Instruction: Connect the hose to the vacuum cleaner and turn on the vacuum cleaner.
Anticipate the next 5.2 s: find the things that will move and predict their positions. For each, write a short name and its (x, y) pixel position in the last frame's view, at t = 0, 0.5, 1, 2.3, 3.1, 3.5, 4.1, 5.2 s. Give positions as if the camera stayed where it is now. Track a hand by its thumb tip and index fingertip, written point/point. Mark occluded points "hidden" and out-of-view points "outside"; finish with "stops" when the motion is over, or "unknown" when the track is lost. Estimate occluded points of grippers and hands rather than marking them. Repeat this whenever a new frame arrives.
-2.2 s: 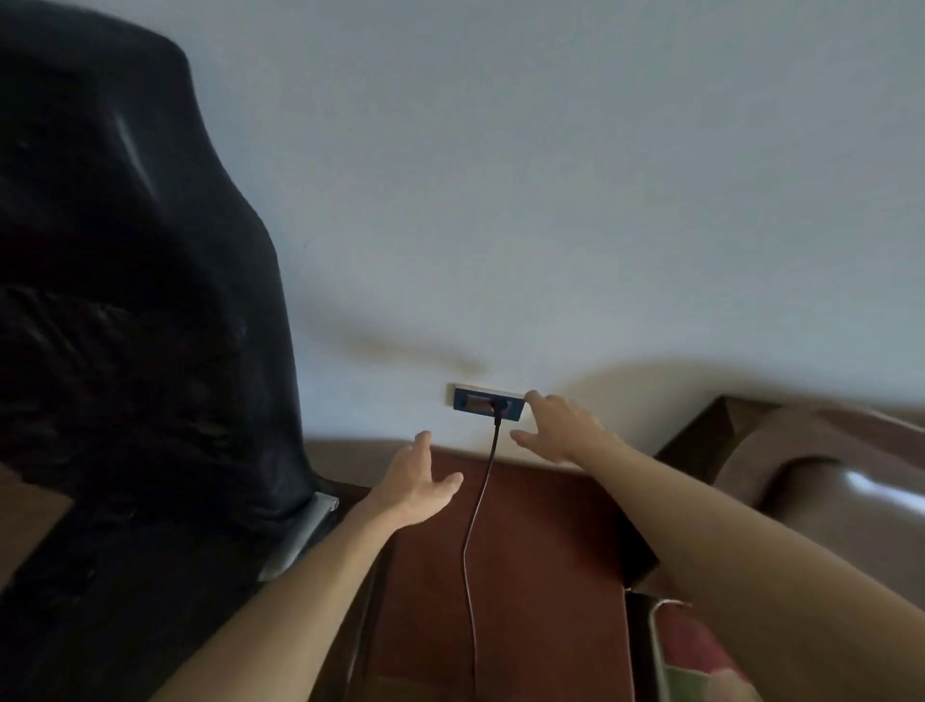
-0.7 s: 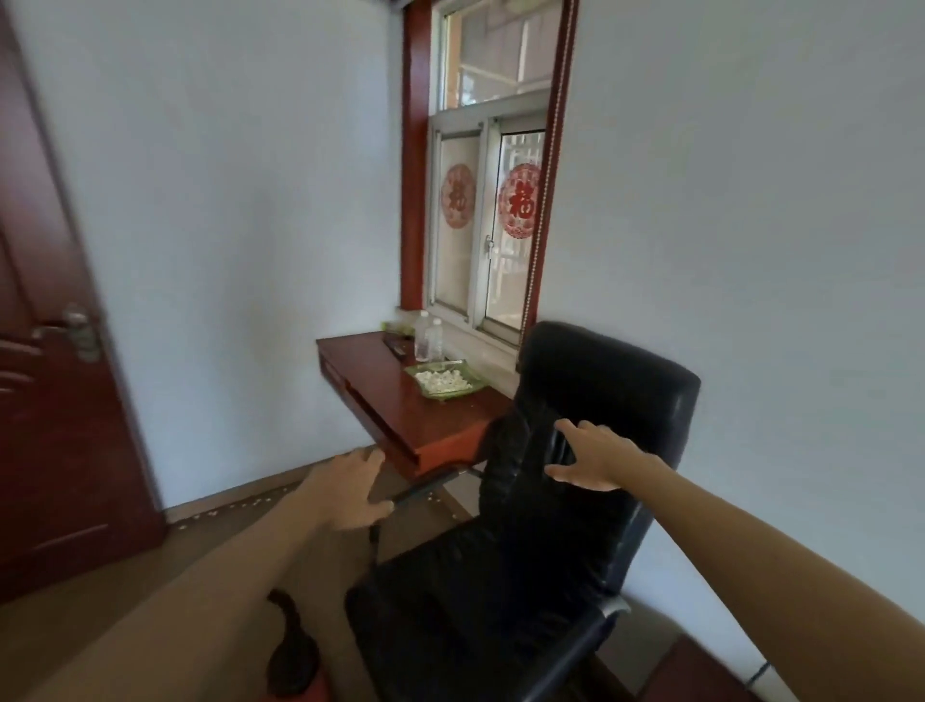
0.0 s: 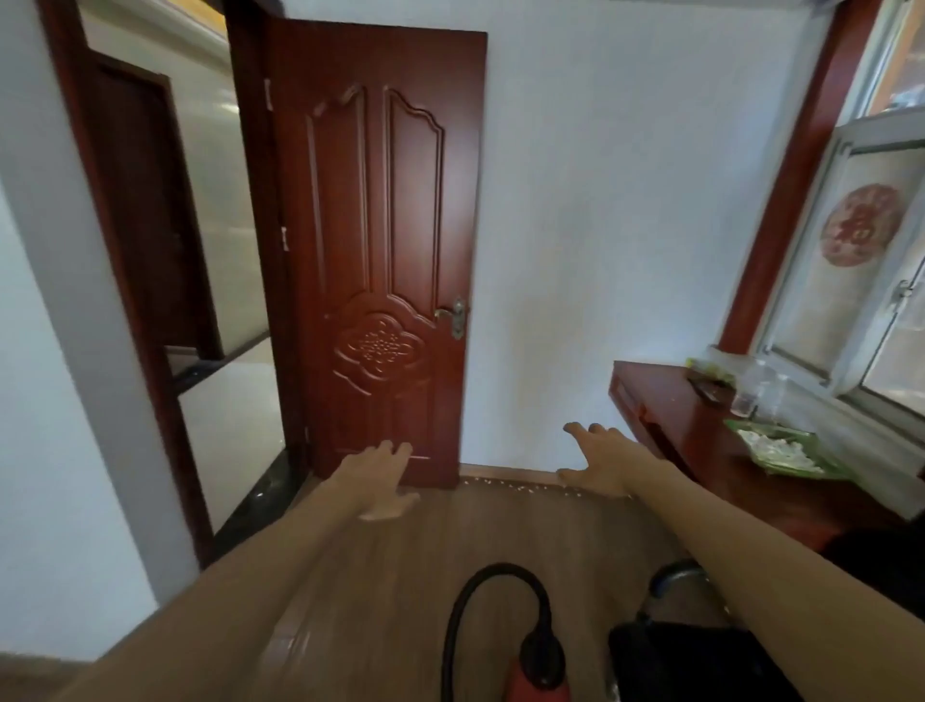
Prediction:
left hand: (422, 492)/(409, 442) (366, 441)/(349, 408) (353, 411)/(340, 380) (420, 352)/(422, 335) (571, 383)/(584, 373) (613, 431)/(636, 427) (549, 558)/(573, 568) (457, 686)/(472, 695)
right hand: (551, 472)/(567, 424) (472, 413)/(478, 379) (450, 394)/(455, 364) (501, 358)/(516, 342) (658, 423)/(699, 417) (664, 487)/(713, 500) (553, 632)/(583, 672) outside

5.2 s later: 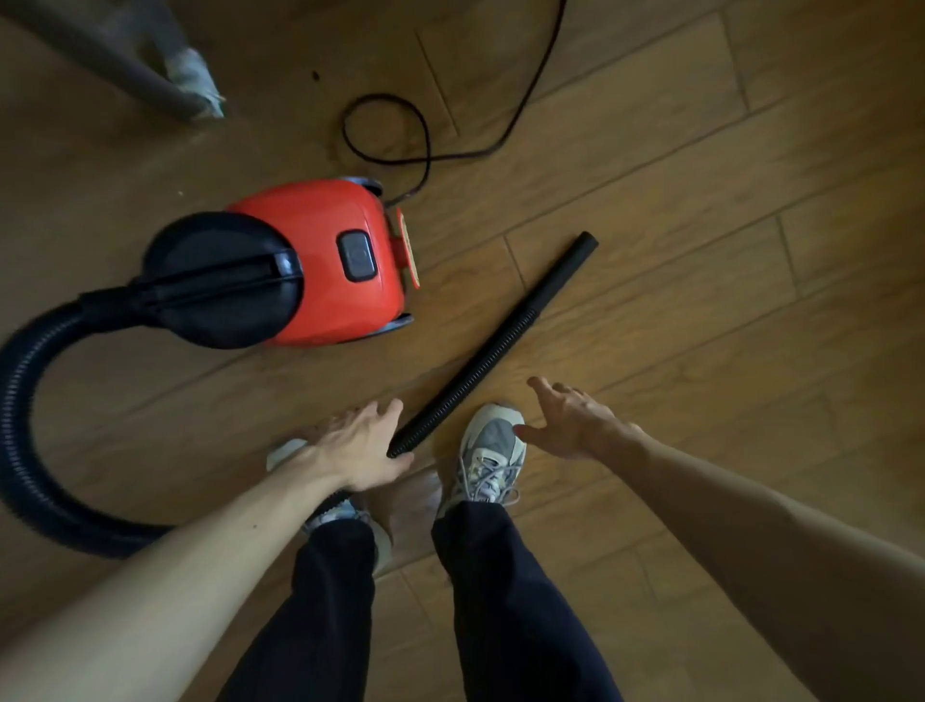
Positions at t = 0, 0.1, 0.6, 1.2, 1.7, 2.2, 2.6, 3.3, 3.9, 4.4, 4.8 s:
black ribbed vacuum hose: (426, 421) (426, 421) (435, 415) (418, 461) (343, 570) (210, 656) outside outside outside outside outside
left hand: (416, 452)/(397, 405) (419, 451)/(402, 408) (427, 452)/(436, 396) (381, 497)/(425, 428) (331, 639)/(372, 515) (226, 681)/(269, 545) outside/(133, 608) outside outside outside outside
right hand: (511, 428)/(532, 384) (506, 421)/(527, 379) (491, 333)/(524, 346) (500, 355)/(530, 358) (433, 378)/(484, 327) (352, 461)/(398, 360) (91, 535)/(58, 444) outside outside outside outside

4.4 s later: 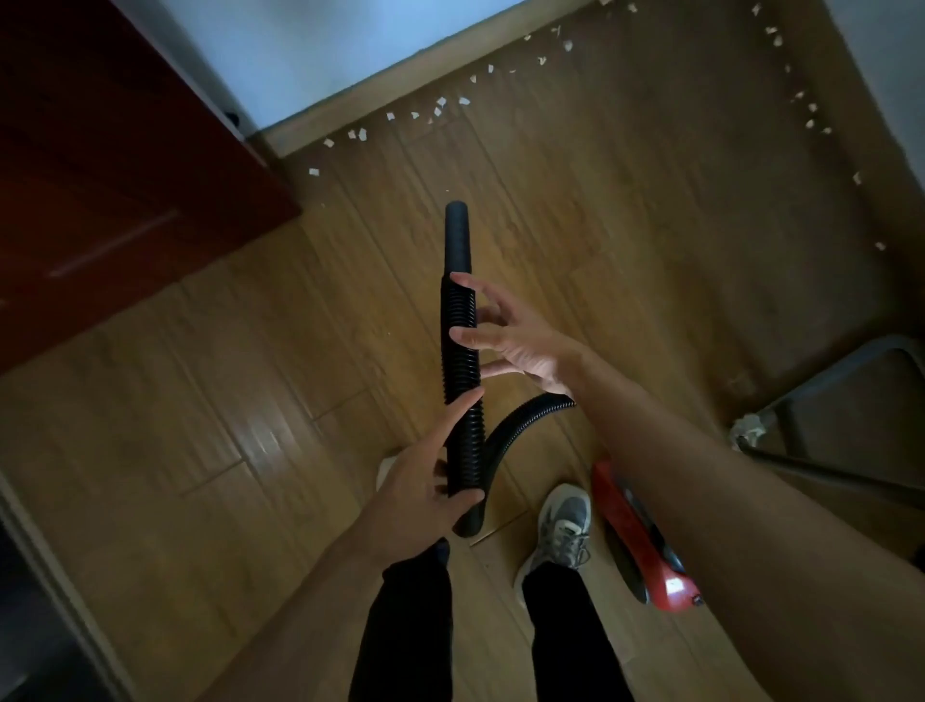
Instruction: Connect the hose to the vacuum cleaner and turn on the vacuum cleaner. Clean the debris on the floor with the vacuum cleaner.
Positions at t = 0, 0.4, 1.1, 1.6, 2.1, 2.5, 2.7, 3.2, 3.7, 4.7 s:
black ribbed vacuum hose: (465, 449) (539, 461) (650, 505) (710, 555) (707, 567) (710, 567) (707, 561) (596, 513) (464, 453) (411, 308)
left hand: (484, 488)/(483, 389) (558, 494)/(563, 407) (666, 524)/(668, 452) (731, 580)/(718, 509) (723, 599)/(717, 529) (731, 600)/(723, 532) (738, 592)/(715, 518) (631, 542)/(621, 463) (478, 476)/(474, 396) (436, 311)/(408, 253)
right hand: (450, 338)/(449, 281) (529, 357)/(526, 300) (685, 598)/(681, 610) (727, 568)/(719, 589) (716, 570)/(708, 573) (734, 560)/(760, 564) (738, 503)/(761, 487) (595, 424)/(595, 374) (463, 363)/(475, 302) (372, 239)/(352, 195)

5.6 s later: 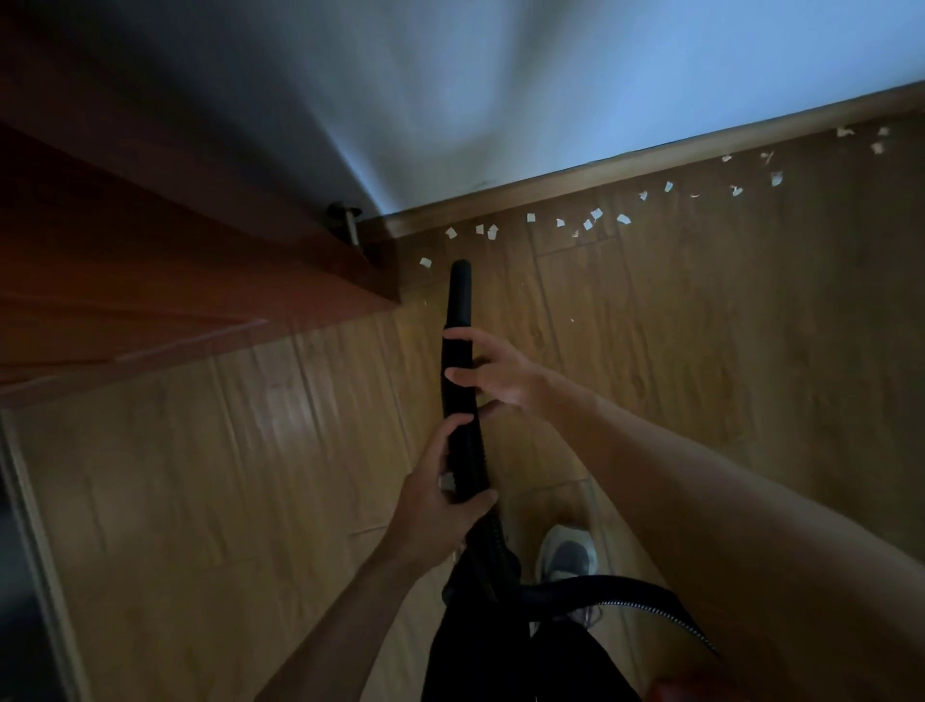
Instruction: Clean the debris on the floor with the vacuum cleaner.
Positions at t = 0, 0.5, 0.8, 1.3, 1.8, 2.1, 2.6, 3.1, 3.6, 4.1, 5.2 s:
black ribbed vacuum hose: (471, 478) (456, 431) (469, 428) (461, 429) (459, 428) (471, 420) (482, 414) (489, 418) (502, 419) (513, 413) (567, 397)
left hand: (497, 490)/(479, 420) (487, 436)/(450, 385) (498, 437)/(463, 387) (491, 424)/(453, 380) (478, 440)/(455, 385) (491, 434)/(461, 364) (504, 429)/(473, 358) (512, 434)/(480, 352) (530, 437)/(494, 352) (537, 430)/(504, 342) (598, 416)/(570, 328)
right hand: (450, 374)/(445, 338) (416, 354)/(418, 312) (424, 358)/(424, 324) (422, 348)/(417, 325) (426, 353)/(419, 324) (440, 344)/(431, 305) (455, 350)/(443, 300) (462, 344)/(457, 293) (475, 346)/(471, 295) (486, 336)/(482, 287) (549, 321)/(550, 271)

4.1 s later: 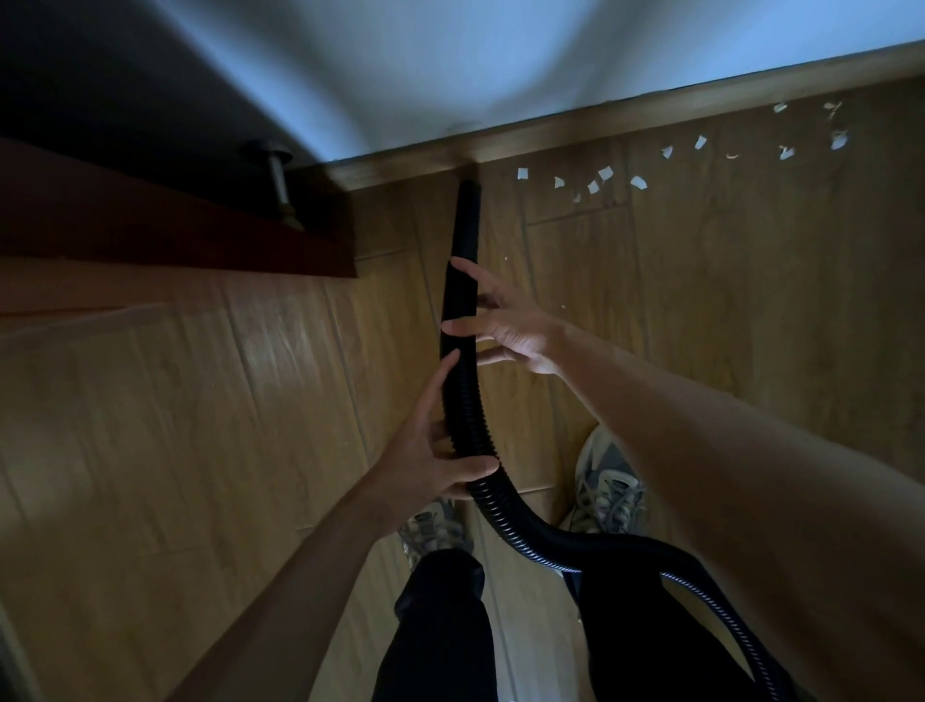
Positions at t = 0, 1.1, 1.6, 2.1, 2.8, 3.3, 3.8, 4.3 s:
black ribbed vacuum hose: (471, 440) (541, 424) (557, 437) (583, 419) (634, 416) (666, 393) (690, 379) (706, 382)
left hand: (498, 471)/(464, 352) (577, 457)/(552, 337) (595, 478)/(567, 356) (625, 449)/(597, 329) (682, 449)/(659, 329) (716, 420)/(690, 302) (737, 405)/(723, 287) (757, 407)/(758, 293)
right hand: (446, 336)/(448, 268) (528, 321)/(537, 252) (542, 334)/(551, 267) (567, 309)/(577, 245) (614, 306)/(628, 245) (647, 281)/(657, 221) (679, 272)/(695, 211) (704, 275)/(726, 215)

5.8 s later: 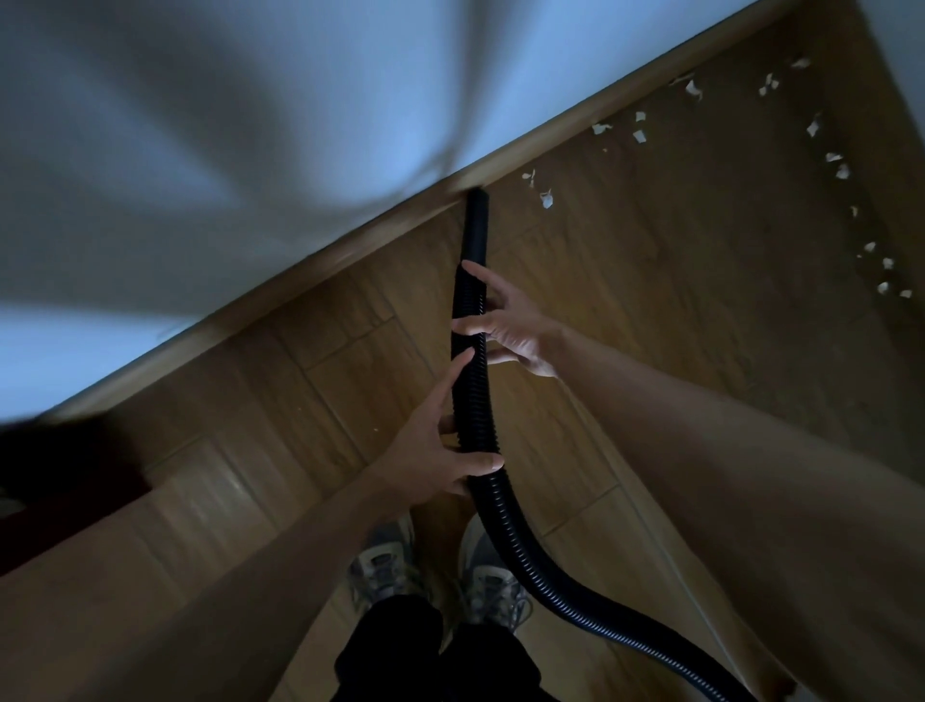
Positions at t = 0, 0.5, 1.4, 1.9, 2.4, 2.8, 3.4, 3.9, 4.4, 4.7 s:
black ribbed vacuum hose: (478, 437) (488, 433) (516, 392) (535, 377) (572, 347) (573, 344) (564, 348) (567, 338) (584, 324) (590, 324)
left hand: (508, 462)/(481, 347) (515, 462)/(498, 350) (544, 414)/(524, 311) (564, 397)/(542, 298) (600, 364)/(590, 270) (599, 366)/(591, 273) (592, 368)/(583, 278) (593, 358)/(586, 265) (616, 343)/(602, 246) (623, 341)/(612, 244)
right hand: (454, 333)/(460, 266) (473, 327)/(483, 271) (503, 283)/(509, 242) (520, 271)/(525, 229) (564, 244)/(567, 204) (564, 249)/(564, 204) (560, 254)/(569, 210) (559, 239)/(571, 196) (574, 222)/(581, 178) (582, 221)/(589, 179)

